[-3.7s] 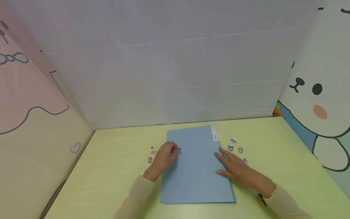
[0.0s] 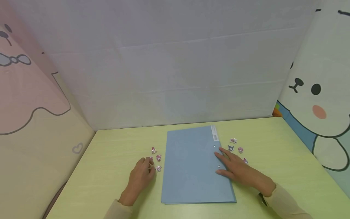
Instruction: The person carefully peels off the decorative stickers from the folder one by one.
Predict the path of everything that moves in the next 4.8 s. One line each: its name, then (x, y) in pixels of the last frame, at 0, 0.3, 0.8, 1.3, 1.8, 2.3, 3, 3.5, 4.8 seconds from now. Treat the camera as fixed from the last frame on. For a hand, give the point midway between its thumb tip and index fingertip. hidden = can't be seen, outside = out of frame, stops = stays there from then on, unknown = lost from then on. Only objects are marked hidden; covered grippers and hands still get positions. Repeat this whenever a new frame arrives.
dark Kuromi sticker: hidden hidden hidden hidden hidden (223, 156) (222, 152) (221, 149) (220, 146)
left hand: (152, 167) (159, 167) (169, 168) (173, 172) (175, 174) (181, 174) (203, 177) (211, 183) (213, 184)
right hand: (215, 162) (216, 161) (218, 159) (220, 164) (221, 162) (220, 158) (218, 155) (217, 153) (220, 148)

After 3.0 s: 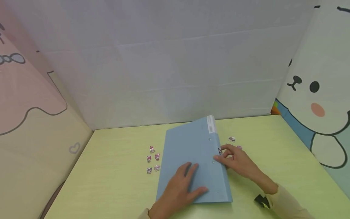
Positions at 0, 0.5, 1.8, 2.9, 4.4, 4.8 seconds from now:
left hand: (201, 176) (210, 182) (212, 183) (211, 179) (212, 182) (212, 182)
right hand: (217, 154) (216, 152) (218, 147) (219, 147) (219, 148) (224, 147)

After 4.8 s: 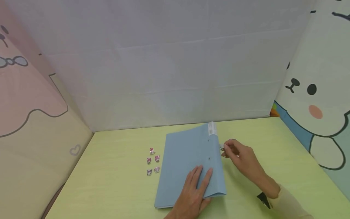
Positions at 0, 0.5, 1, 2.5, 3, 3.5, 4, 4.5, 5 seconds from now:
light blue folder: (191, 164) (191, 164) (190, 162) (189, 152) (199, 149) (196, 153) (195, 148) (198, 148) (200, 154)
dark Kuromi sticker: (223, 148) (227, 150) (231, 160) (231, 172) hidden hidden hidden hidden hidden
left hand: (211, 183) (210, 181) (208, 178) (190, 165) (178, 164) (158, 168) (158, 164) (168, 153) (178, 162)
right hand: (224, 148) (230, 154) (233, 164) (215, 165) (209, 156) (214, 149) (217, 147) (218, 147) (214, 153)

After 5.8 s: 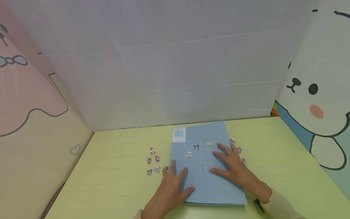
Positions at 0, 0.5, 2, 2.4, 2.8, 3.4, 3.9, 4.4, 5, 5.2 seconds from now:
small pink-purple character sticker: (202, 167) (202, 167) (202, 167) (202, 167) (202, 167) (194, 166) (194, 166) (197, 165) (206, 164) (209, 164)
right hand: (211, 162) (210, 164) (207, 164) (204, 168) (198, 170) (196, 171) (197, 170) (201, 167) (210, 167) (213, 167)

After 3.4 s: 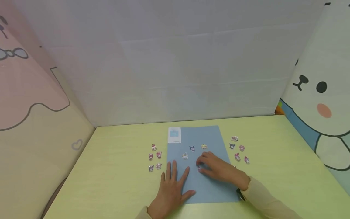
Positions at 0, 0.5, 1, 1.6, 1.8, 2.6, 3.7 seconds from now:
small pink-purple character sticker: (200, 168) (200, 169) (202, 167) (211, 167) (214, 168) (221, 168) (235, 168)
right hand: (198, 169) (199, 168) (203, 165) (212, 165) (215, 165) (221, 166) (234, 168)

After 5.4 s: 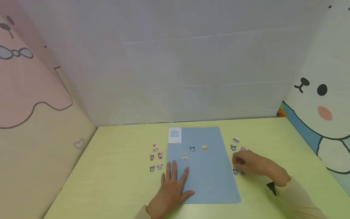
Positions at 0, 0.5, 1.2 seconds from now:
right hand: (234, 166) (223, 160) (215, 154)

